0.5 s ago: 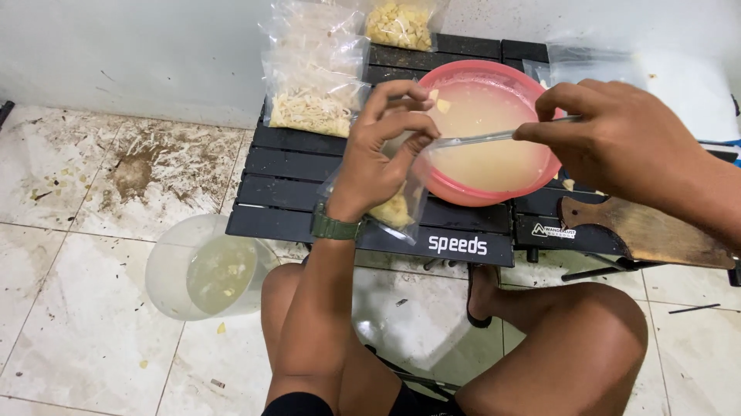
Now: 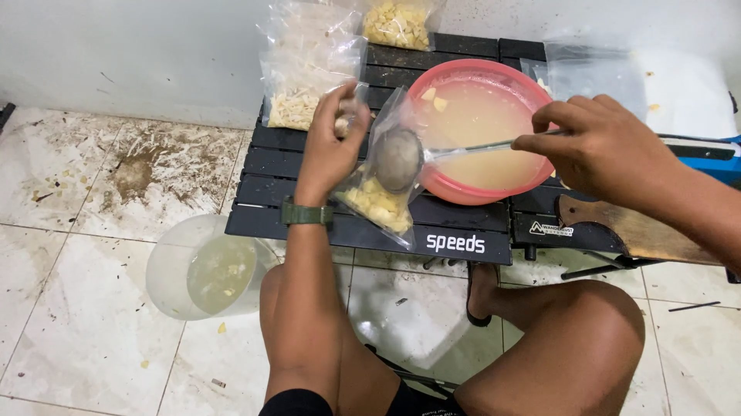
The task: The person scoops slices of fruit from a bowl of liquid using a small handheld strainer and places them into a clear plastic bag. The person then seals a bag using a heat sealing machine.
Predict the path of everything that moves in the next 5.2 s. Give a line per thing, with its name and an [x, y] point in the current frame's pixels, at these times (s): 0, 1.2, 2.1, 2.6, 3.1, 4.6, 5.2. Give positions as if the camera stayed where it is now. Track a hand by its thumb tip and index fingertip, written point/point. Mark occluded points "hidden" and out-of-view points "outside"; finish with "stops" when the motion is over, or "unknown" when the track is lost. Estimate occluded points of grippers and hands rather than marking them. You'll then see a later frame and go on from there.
small metal strainer with long handle: [446, 154] [445, 159] [509, 116] [538, 135] [525, 140] [617, 177] [617, 177]
clear plastic bag of yellow fruit slices: [380, 191] [382, 177] [384, 169] [387, 167] [379, 154] [434, 123] [439, 106]
left hand: [365, 110]/[358, 82] [391, 111]/[394, 112] [386, 111]/[390, 113] [378, 107]/[381, 117] [348, 99]/[354, 108] [424, 179]/[416, 153] [404, 141]/[403, 102]
right hand: [558, 140]/[521, 143] [538, 162]/[512, 160] [638, 151]/[608, 137] [617, 168]/[607, 150] [575, 170]/[584, 144] [502, 68]/[499, 70] [514, 103]/[510, 99]

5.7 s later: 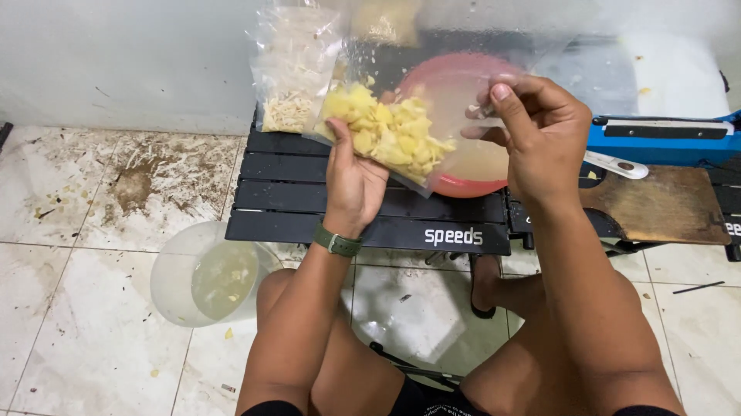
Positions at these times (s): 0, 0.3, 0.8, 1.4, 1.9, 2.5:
clear plastic bag of yellow fruit slices: [399, 113] [400, 117] [448, 118] [547, 122] [601, 114] [591, 104]
left hand: [332, 122]/[363, 98] [334, 121]/[373, 102] [394, 135]/[394, 105] [485, 128]/[505, 124] [549, 112]/[563, 90] [559, 101]/[593, 99]
right hand: [496, 88]/[493, 85] [489, 96]/[487, 98] [562, 66]/[560, 72] [722, 153]/[707, 111] [668, 57]/[718, 54] [615, 25]/[619, 24]

